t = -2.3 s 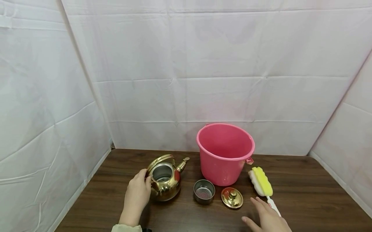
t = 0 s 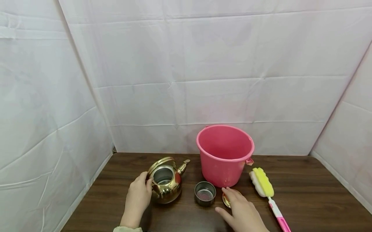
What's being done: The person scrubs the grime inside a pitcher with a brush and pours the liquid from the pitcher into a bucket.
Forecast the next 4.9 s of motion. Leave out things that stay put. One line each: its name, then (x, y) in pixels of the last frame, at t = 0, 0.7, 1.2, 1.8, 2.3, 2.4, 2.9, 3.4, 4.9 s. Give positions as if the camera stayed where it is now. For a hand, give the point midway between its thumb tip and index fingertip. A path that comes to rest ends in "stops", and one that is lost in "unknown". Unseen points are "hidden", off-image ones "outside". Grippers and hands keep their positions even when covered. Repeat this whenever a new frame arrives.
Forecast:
right hand: (218, 195) (209, 190) (202, 186) (194, 183) (190, 182) (190, 181) (189, 180) (184, 175) (175, 163)

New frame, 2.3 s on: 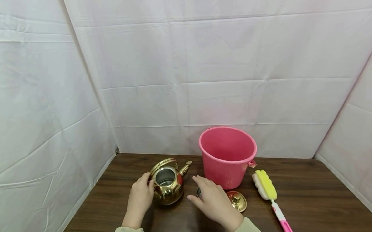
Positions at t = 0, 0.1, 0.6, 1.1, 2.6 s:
right hand: (192, 183) (192, 183) (191, 182) (186, 177) (177, 164)

